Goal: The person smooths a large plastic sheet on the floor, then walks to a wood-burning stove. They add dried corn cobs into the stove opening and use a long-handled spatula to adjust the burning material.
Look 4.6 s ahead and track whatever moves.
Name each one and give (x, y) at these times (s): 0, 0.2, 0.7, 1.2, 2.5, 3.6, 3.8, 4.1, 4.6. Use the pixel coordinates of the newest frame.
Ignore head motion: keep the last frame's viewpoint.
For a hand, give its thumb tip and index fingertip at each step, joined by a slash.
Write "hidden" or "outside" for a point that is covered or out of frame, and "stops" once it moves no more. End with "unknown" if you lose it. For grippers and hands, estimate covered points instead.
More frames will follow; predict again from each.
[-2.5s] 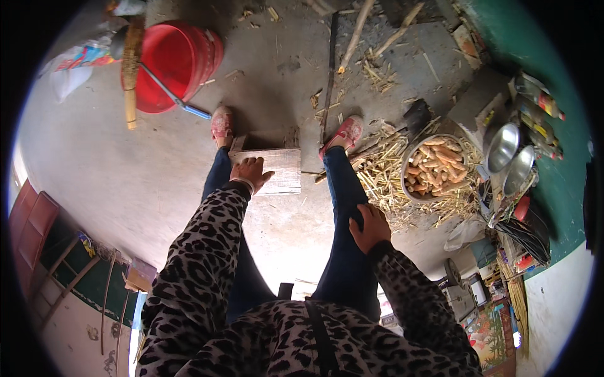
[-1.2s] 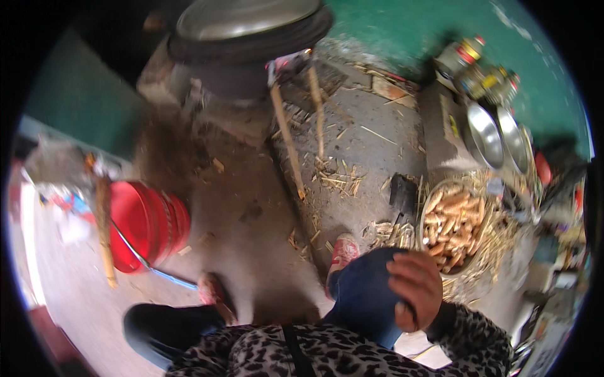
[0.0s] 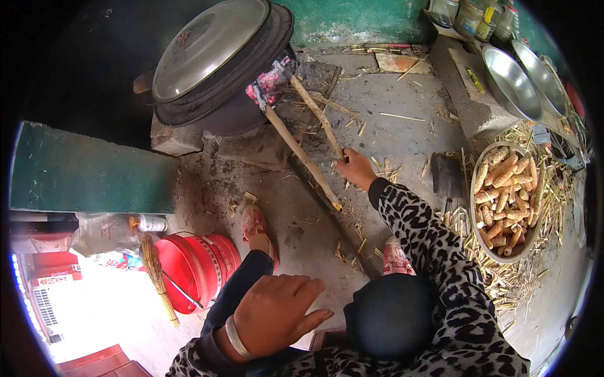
thin wooden stick: (316, 111) (327, 114) (315, 105) (298, 102) hidden hidden hidden hidden hidden
thick wooden stick: (299, 153) (299, 153) (299, 153) (299, 153) (299, 153) (307, 140) (294, 111) (262, 98) (285, 99)
left hand: (326, 317)/(320, 290) (330, 316)/(326, 288) (328, 324)/(322, 295) (314, 329)/(310, 295) (309, 332)/(305, 295) (309, 312)/(303, 284) stops
right hand: (335, 163)/(343, 155) (338, 163)/(342, 163) (342, 141)/(354, 144) (327, 104)/(330, 88) (318, 132)/(319, 113) (339, 182)/(344, 173) (317, 141)/(321, 133) (274, 108)/(277, 110) (299, 113)/(304, 115)

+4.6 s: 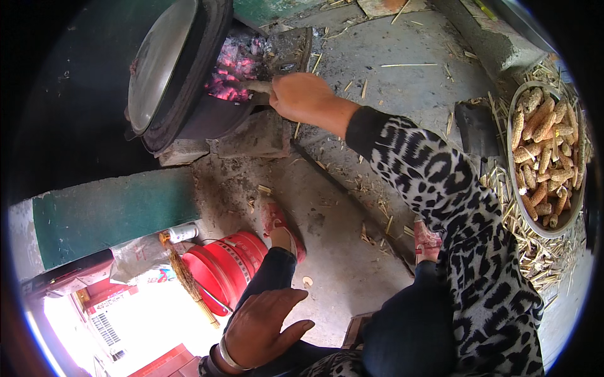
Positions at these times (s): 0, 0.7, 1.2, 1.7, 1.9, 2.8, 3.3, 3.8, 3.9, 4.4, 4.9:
thick wooden stick: (255, 86) (232, 70) (251, 72) (257, 87) (261, 84) stops
handful of dried corn cobs: hidden hidden hidden hidden hidden hidden (535, 112) (538, 127) (538, 128) (570, 158) (550, 171)
left hand: (311, 327)/(304, 295) (307, 331)/(300, 295) (308, 334)/(300, 297) (308, 339)/(301, 303) (313, 346)/(306, 309) (318, 329)/(323, 299) (305, 308)/(305, 283) (299, 305)/(299, 280) (298, 303)/(297, 278) (310, 309)/(302, 281) (332, 328)/(321, 306)
right hand: (274, 95)/(283, 95) (249, 79)/(253, 80) (266, 79)/(275, 75) (284, 93)/(279, 79) (358, 149)/(358, 137) (521, 212)/(526, 208) (524, 134)/(520, 109) (520, 145)/(517, 132) (522, 147)/(519, 136) (563, 156)/(567, 152) (557, 179)/(558, 174)

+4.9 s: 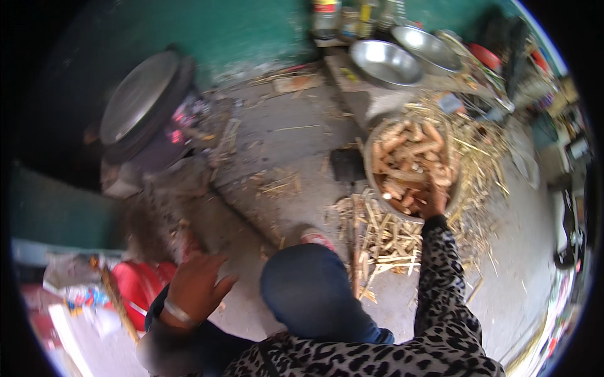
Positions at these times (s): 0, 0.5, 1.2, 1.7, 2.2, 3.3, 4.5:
handful of dried corn cobs: (415, 176) (410, 177) (358, 149) (187, 104) stops
left hand: (234, 280)/(224, 258) (233, 286)/(221, 264) (233, 296)/(221, 271) (236, 297)/(224, 267) (243, 299)/(233, 271) (235, 289)/(229, 260) (231, 291)/(219, 267)
right hand: (424, 179)/(427, 177) (435, 180)/(429, 185) (384, 144)/(378, 142) (213, 137)/(221, 126) (324, 188)/(326, 181) (400, 144)/(406, 148) (384, 141)/(409, 141)

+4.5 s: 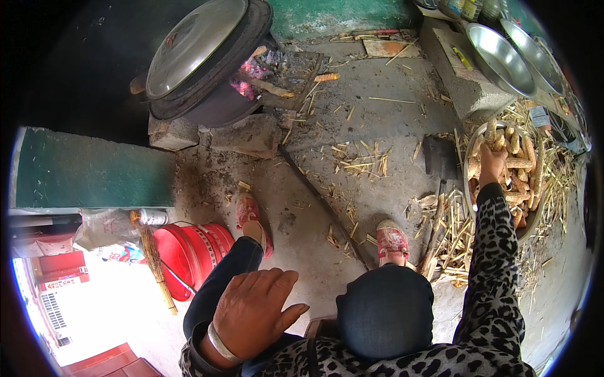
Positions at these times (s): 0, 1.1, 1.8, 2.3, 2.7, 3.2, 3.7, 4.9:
handful of dried corn cobs: hidden hidden (541, 164) (529, 147) (520, 146) (523, 160) (505, 175) (258, 84)
left hand: (303, 309)/(293, 278) (295, 329)/(298, 295) (287, 295)/(286, 264) (279, 285)/(272, 263) (267, 284)/(261, 263) (285, 290)/(274, 267) (293, 296)/(283, 272) (300, 325)/(293, 292)
right hand: (482, 143)/(504, 149) (418, 175)/(422, 167) (529, 179)/(543, 174) (524, 162)/(536, 160) (517, 168)/(529, 149) (521, 175)/(522, 162) (508, 188)/(513, 170) (300, 109)/(315, 99)

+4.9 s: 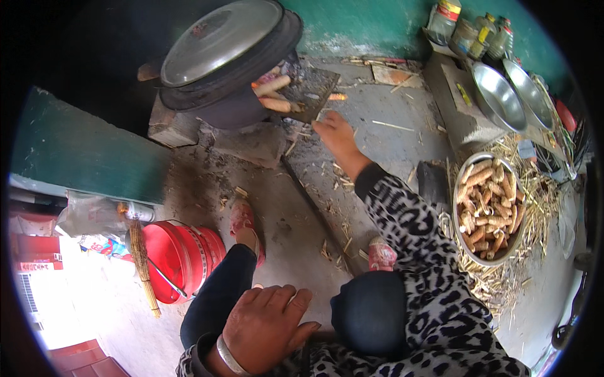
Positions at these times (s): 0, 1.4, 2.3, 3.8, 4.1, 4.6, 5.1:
handful of dried corn cobs: hidden (488, 202) (472, 178) (277, 76) (280, 69) stops
left hand: (312, 328)/(308, 295) (301, 303)/(299, 271) (308, 310)/(300, 279) (310, 317)/(305, 282) (314, 324)/(310, 289) (322, 322)/(317, 288) (313, 324)/(317, 287)
right hand: (313, 123)/(326, 115) (482, 201)/(489, 197) (465, 169)/(484, 171) (290, 88)/(306, 85) (354, 182)/(359, 174) (371, 235)/(375, 226) (413, 245)/(421, 239)

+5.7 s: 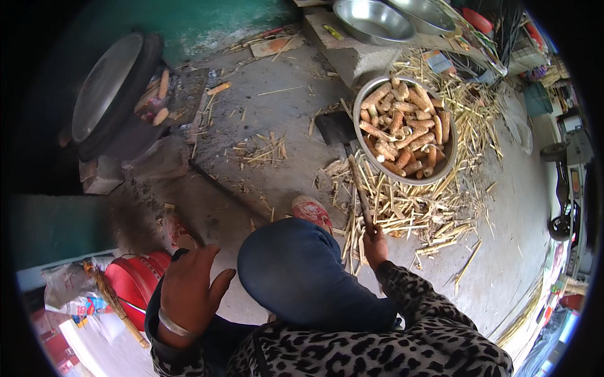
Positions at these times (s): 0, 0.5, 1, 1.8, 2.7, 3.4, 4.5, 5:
single orange corn cob: (219, 89) (219, 89) (219, 89) (219, 89) (219, 89) (203, 127) (216, 71) hidden
long-handled metal spatula: (359, 184) (298, 149) (263, 129) (246, 143) (265, 156) (263, 155) (256, 135) (224, 143)
left hand: (229, 275)/(215, 250) (232, 275)/(216, 251) (227, 279)/(209, 254) (229, 280)/(211, 254) (231, 277)/(213, 251) (232, 277)/(214, 251) (242, 272)/(225, 251) (241, 275)/(224, 261)
right hand: (365, 233)/(371, 228) (327, 183)/(327, 172) (275, 134)/(273, 133) (262, 152)/(262, 155) (298, 162)/(298, 168) (289, 162)/(287, 157) (320, 132)/(316, 137) (284, 137)/(282, 136)

